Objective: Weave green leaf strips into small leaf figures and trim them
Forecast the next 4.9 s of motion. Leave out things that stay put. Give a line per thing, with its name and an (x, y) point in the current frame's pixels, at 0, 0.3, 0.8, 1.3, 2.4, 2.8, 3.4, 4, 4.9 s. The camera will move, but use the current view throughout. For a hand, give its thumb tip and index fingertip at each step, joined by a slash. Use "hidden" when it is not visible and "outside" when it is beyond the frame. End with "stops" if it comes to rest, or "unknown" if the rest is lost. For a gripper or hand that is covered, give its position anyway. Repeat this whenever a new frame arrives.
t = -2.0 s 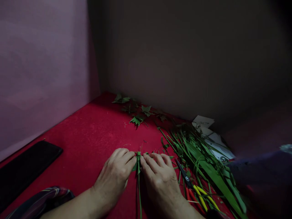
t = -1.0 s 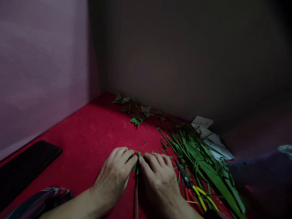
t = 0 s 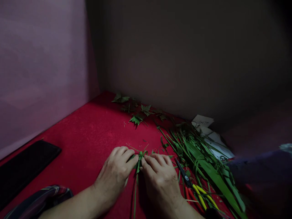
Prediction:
woven green leaf figure with wings and long stem: (140, 161) (140, 161) (140, 162) (141, 162) (140, 161) (139, 161) (140, 161) (139, 165) (155, 175)
left hand: (134, 162)/(142, 161) (133, 164)/(141, 160) (133, 164)/(141, 160) (133, 164)/(140, 160) (131, 166)/(139, 160) (132, 166)/(140, 161) (131, 167)/(139, 159) (125, 150)/(131, 148) (145, 170)/(139, 176)
right hand: (144, 166)/(139, 161) (146, 166)/(140, 161) (146, 164)/(140, 162) (145, 167)/(141, 162) (144, 169)/(140, 159) (143, 170)/(139, 159) (140, 169)/(138, 163) (158, 168)/(151, 165) (152, 185)/(153, 197)

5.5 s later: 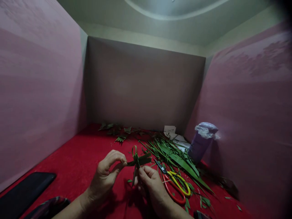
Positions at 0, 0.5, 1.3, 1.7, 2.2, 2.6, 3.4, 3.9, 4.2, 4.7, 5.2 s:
woven green leaf figure with wings and long stem: (137, 161) (133, 165) (132, 167) (133, 167) (133, 168) (132, 167) (137, 177) (138, 177) (139, 182) (138, 184) (140, 175)
left hand: (124, 163)/(125, 166) (123, 157)/(125, 155) (133, 166)/(130, 164) (131, 163)/(130, 163) (132, 165)/(132, 163) (131, 163)/(132, 163) (138, 175)/(137, 177) (138, 174)/(137, 176) (139, 178)/(137, 178) (140, 179)/(135, 180) (139, 180)/(137, 167)
right hand: (140, 166)/(137, 178) (135, 170)/(134, 178) (132, 174)/(130, 184) (133, 173)/(130, 183) (132, 175)/(130, 185) (145, 165)/(141, 164) (141, 169)/(143, 176) (143, 169)/(143, 174) (141, 170)/(142, 177) (142, 170)/(143, 178) (145, 166)/(145, 171)

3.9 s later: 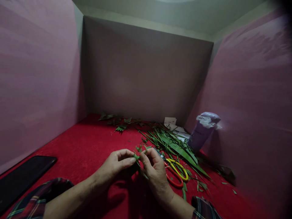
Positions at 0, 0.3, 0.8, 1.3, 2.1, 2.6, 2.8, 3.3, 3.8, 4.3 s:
woven green leaf figure with wings and long stem: (137, 161) (137, 166) (136, 167) (138, 160) (135, 161) (135, 157) (135, 157) (134, 156) (125, 148) (128, 148)
scissors with red and yellow handles: (170, 166) (170, 166) (170, 166) (170, 166) (170, 166) (166, 159) (166, 161) (171, 152) (156, 155) (147, 162)
left hand: (136, 158)/(136, 160) (138, 161)/(135, 162) (138, 163)/(133, 163) (137, 163)/(136, 152) (136, 159)/(132, 160) (134, 156)/(131, 156) (134, 156)/(131, 157) (133, 155)/(131, 156) (126, 146)/(124, 148) (127, 146)/(126, 148)
right hand: (142, 153)/(142, 159) (140, 155)/(141, 161) (141, 155)/(142, 162) (144, 151)/(144, 156) (155, 149)/(151, 157) (170, 155)/(168, 158) (174, 169)/(169, 165) (171, 154)/(170, 149) (157, 166)/(152, 153) (146, 174)/(145, 162)

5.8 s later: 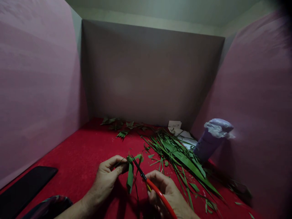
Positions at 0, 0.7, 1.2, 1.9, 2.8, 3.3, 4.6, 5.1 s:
woven green leaf figure with wings and long stem: (130, 166) (129, 166) (129, 166) (130, 169) (131, 169) (135, 173) (135, 174) (137, 176)
scissors with red and yellow handles: (149, 182) (150, 185) (151, 184) (150, 186) (156, 175) (155, 177) (158, 176) (158, 176)
left hand: (129, 164)/(128, 165) (128, 164)/(127, 165) (128, 163)/(126, 163) (128, 165)/(128, 165) (129, 166)/(128, 167) (134, 173)/(132, 174) stops
right hand: (144, 196)/(146, 183) (156, 198)/(146, 189) (159, 193)/(149, 188) (155, 196)/(149, 191) (151, 182)/(152, 175) (149, 176)/(144, 167) (143, 179)/(140, 175) (138, 187)/(138, 180)

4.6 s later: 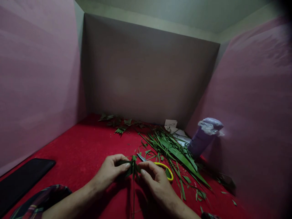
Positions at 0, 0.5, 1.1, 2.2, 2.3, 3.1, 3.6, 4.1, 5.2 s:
woven green leaf figure with wings and long stem: (133, 166) (135, 168) (138, 168) (136, 170) (136, 170) (138, 166) (137, 159) (137, 158) (139, 155)
left hand: (133, 165)/(130, 167) (134, 164)/(129, 166) (137, 166)/(133, 163) (137, 166)/(134, 167) (137, 165)/(134, 167) (138, 170)/(136, 166) (135, 166)/(133, 165) (134, 164)/(132, 163) (133, 172)/(134, 166)
right hand: (141, 170)/(137, 167) (136, 177)/(136, 171) (143, 171)/(140, 183) (141, 178)/(141, 187) (141, 178)/(141, 187) (144, 174)/(143, 182) (147, 170)/(144, 181) (140, 175)/(139, 184) (142, 171)/(140, 180)

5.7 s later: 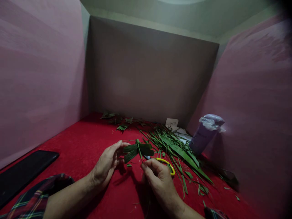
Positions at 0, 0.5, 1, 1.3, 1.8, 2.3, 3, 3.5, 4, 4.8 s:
woven green leaf figure with wings and long stem: (138, 149) (136, 151) (135, 155) (134, 155) (128, 146) (111, 130) (129, 147) (131, 148) stops
scissors with red and yellow handles: (156, 161) (156, 161) (156, 161) (156, 161) (154, 163) (154, 165) (154, 165) stops
left hand: (123, 141)/(130, 145) (133, 148)/(133, 143) (133, 152)/(131, 145) (134, 154)/(131, 149) (131, 145)/(126, 138) (112, 135)/(109, 122) (121, 149)/(131, 144) (127, 158)/(133, 147) stops
right hand: (143, 164)/(144, 174) (142, 166)/(142, 177) (139, 171)/(140, 182) (139, 170)/(141, 180) (162, 153)/(160, 155) (163, 170)/(158, 165) (155, 173)/(149, 158) stops

